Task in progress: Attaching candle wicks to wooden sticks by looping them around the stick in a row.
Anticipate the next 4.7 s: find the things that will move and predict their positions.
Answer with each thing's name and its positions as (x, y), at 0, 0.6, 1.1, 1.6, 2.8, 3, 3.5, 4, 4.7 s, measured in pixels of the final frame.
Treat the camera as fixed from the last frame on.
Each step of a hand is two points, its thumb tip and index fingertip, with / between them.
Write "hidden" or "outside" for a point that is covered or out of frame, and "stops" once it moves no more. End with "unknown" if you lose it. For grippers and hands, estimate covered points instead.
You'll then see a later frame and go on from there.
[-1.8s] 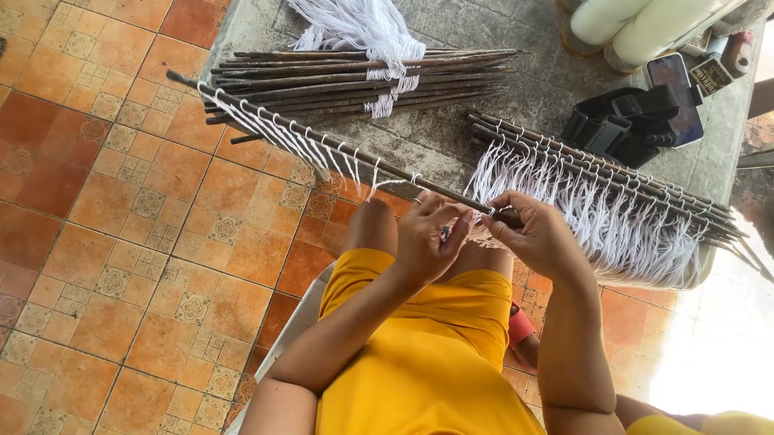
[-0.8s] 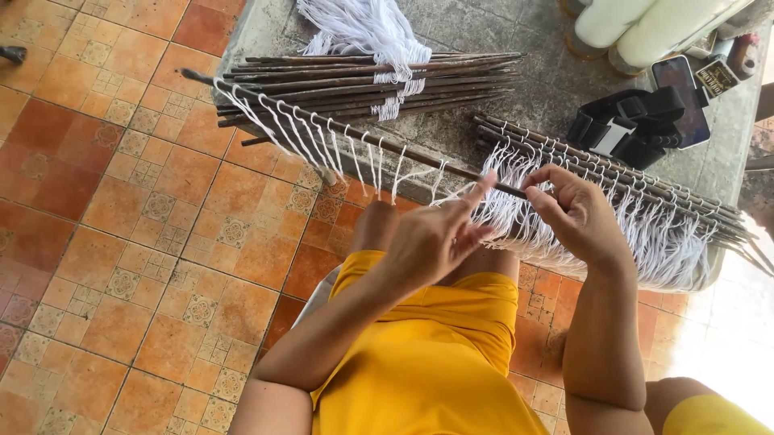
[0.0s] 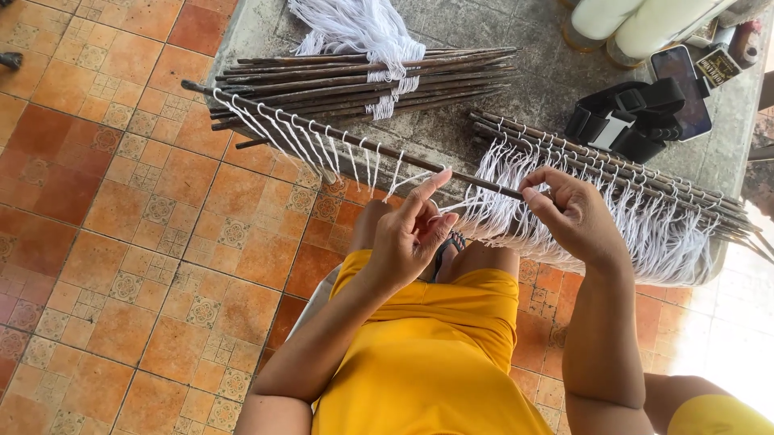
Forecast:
wooden stick with white wicks: (360, 141) (357, 146) (358, 146) (369, 149) (388, 155) (394, 156) (396, 156) (388, 162) (407, 159)
left hand: (453, 218)/(446, 174) (446, 215)/(444, 174) (451, 226)/(450, 184) (405, 207)/(385, 167) (369, 197)/(337, 156) (306, 169)/(259, 135) (276, 167)/(234, 134) (448, 379)/(475, 345) (310, 165)/(290, 126)
right hand: (531, 196)/(521, 195) (531, 197)/(521, 196) (532, 196)/(521, 197) (537, 201)/(530, 207) (548, 210)/(538, 215) (554, 212)/(542, 215) (553, 216)/(541, 218) (538, 215)/(529, 220) (557, 217)/(547, 223)

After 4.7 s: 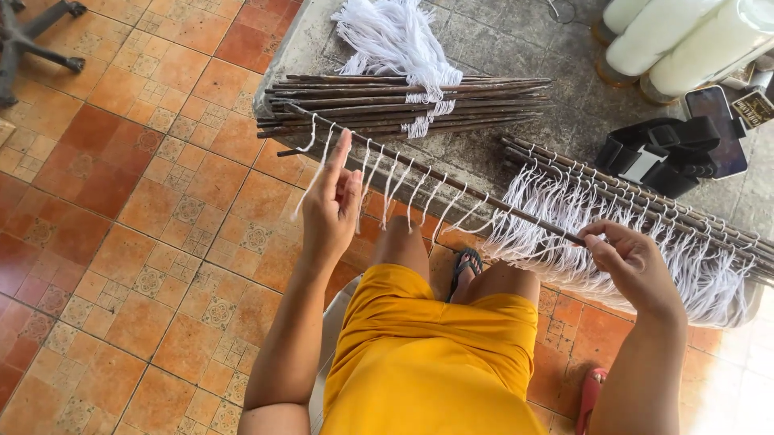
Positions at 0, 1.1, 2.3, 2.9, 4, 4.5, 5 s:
wooden stick with white wicks: (441, 176) (441, 172) (437, 157) (436, 154) (427, 153) (429, 155) (435, 156)
left hand: (354, 175)/(341, 138) (436, 208)/(433, 167) (514, 240)/(523, 194) (490, 227)/(483, 177) (464, 216)/(456, 167) (430, 194)/(410, 157) (421, 188)/(409, 150)
right hand: (588, 243)/(576, 249) (588, 235)/(582, 255) (604, 215)/(574, 229) (589, 228)/(576, 225) (583, 228)/(571, 226) (586, 230)/(572, 231) (588, 230)/(576, 234)

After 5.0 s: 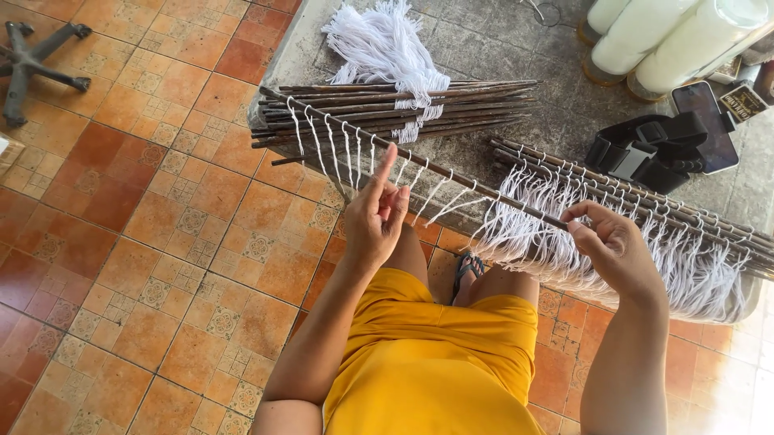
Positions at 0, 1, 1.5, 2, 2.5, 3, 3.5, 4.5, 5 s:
wooden stick with white wicks: (421, 160) (440, 172) (606, 343) (683, 235) (646, 195) (638, 192) hidden hidden hidden
wooden stick with white wicks: hidden hidden hidden hidden hidden hidden hidden (369, 40) (369, 92)
left hand: (405, 190)/(391, 154) (398, 182)/(385, 150) (567, 313)/(589, 298) (617, 218)/(615, 214) (605, 183)/(603, 177) (596, 183)/(615, 171) (435, 134)/(443, 125) (387, 112)/(393, 103) (409, 124)/(436, 113)
right hand: (571, 227)/(561, 231) (597, 241)/(583, 245) outside (755, 262)/outside (672, 221)/(706, 206) (659, 216)/(700, 202) (530, 159)/(553, 129) (467, 68)/(476, 53) (526, 168)/(512, 159)

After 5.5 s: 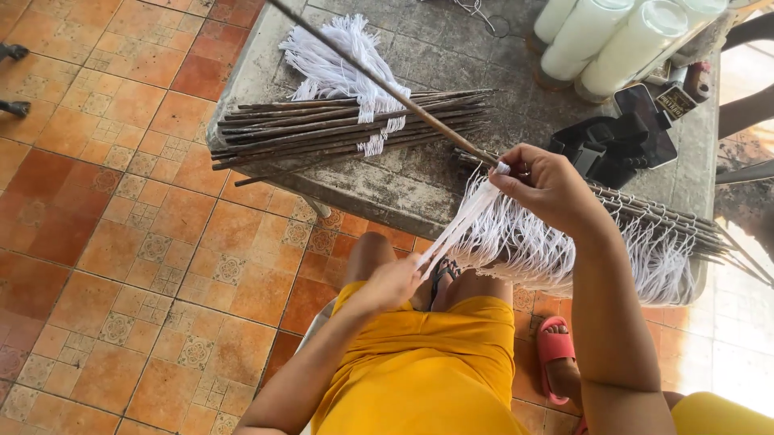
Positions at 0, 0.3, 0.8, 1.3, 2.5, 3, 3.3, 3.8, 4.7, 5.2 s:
wooden stick with white wicks: (387, 88) (336, 118) (356, 133) (342, 137) (356, 141) (367, 159) (370, 156) (335, 146) (352, 143) (333, 158)
left hand: (421, 277)/(418, 270) (466, 212)/(467, 198) (456, 201)/(456, 196) (450, 203)/(454, 201) (463, 205)/(461, 184) (299, 151)/(310, 150) (279, 154)/(285, 141) (457, 210)/(465, 203) (317, 205)/(299, 187) (420, 202)/(428, 206)
right hand: (497, 183)/(497, 174) (470, 202)/(470, 193) (478, 204)/(475, 192) (472, 205)/(470, 198) (487, 206)/(484, 190) (499, 216)/(497, 203) (495, 215)/(495, 204) (475, 211)/(473, 204) (490, 216)/(486, 207) (470, 216)/(469, 215)

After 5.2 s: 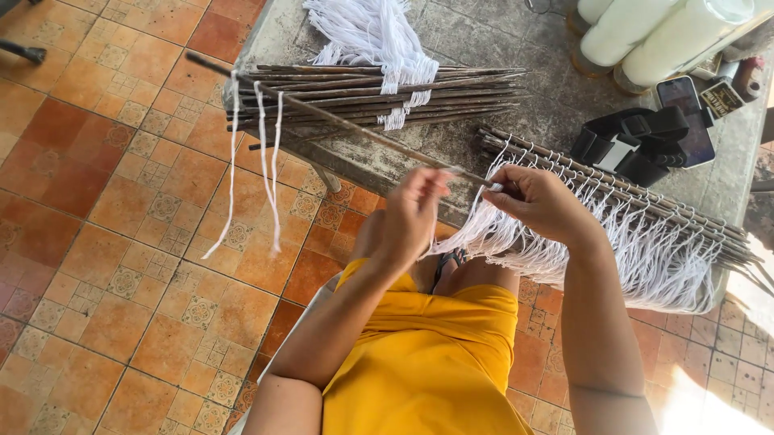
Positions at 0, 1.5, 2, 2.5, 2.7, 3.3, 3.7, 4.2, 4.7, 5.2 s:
wooden stick with white wicks: (353, 126) (357, 135) (363, 130) (365, 134) (362, 135) (361, 129) (355, 143) (343, 152) (369, 136) (373, 138)
left hand: (441, 180)/(449, 185) (406, 173)/(421, 183) (426, 190)/(421, 187) (428, 191)/(420, 190) (437, 200)/(430, 197) (420, 186)/(424, 182) (421, 184)/(419, 188) (436, 202)/(394, 158) (367, 172)/(382, 154) (329, 165)/(338, 134)
right hand: (491, 199)/(490, 198) (485, 202)/(486, 194) (490, 200)/(490, 191) (489, 198)/(488, 190) (484, 197)/(484, 192) (485, 195)/(483, 191) (477, 202)/(475, 195) (471, 204)/(467, 199) (492, 203)/(490, 197) (495, 203)/(496, 204)

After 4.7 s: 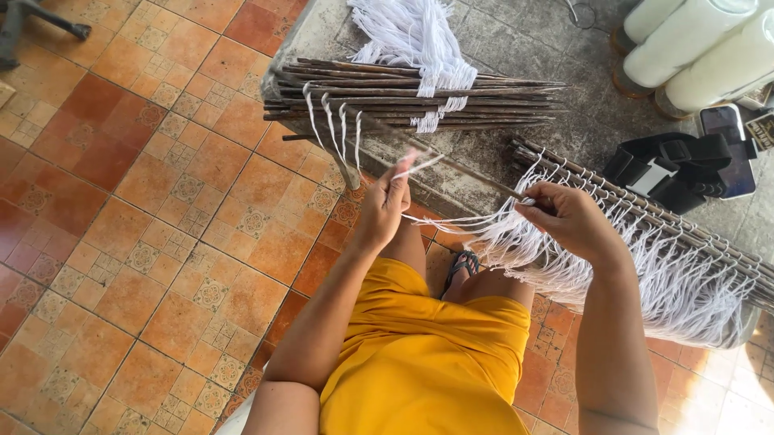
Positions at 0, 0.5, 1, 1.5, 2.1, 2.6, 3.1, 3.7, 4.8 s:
wooden stick with white wicks: (405, 138) (408, 140) (415, 119) (365, 131) (363, 127) (379, 135) (364, 131) (377, 137) (357, 134)
left hand: (401, 173)/(416, 157) (366, 163)/(377, 133) (377, 201)/(389, 204) (499, 225)/(494, 202) (472, 205)/(472, 200) (360, 157)/(372, 155) (476, 213)/(475, 201) (373, 162)/(386, 160) (477, 215)/(480, 206)
right hand: (523, 215)/(521, 209) (526, 216)/(527, 217) (534, 209)/(538, 205) (503, 215)/(501, 204) (490, 209)/(489, 202) (503, 214)/(504, 210) (494, 212)/(491, 209) (502, 216)/(503, 211) (493, 217)/(491, 206)

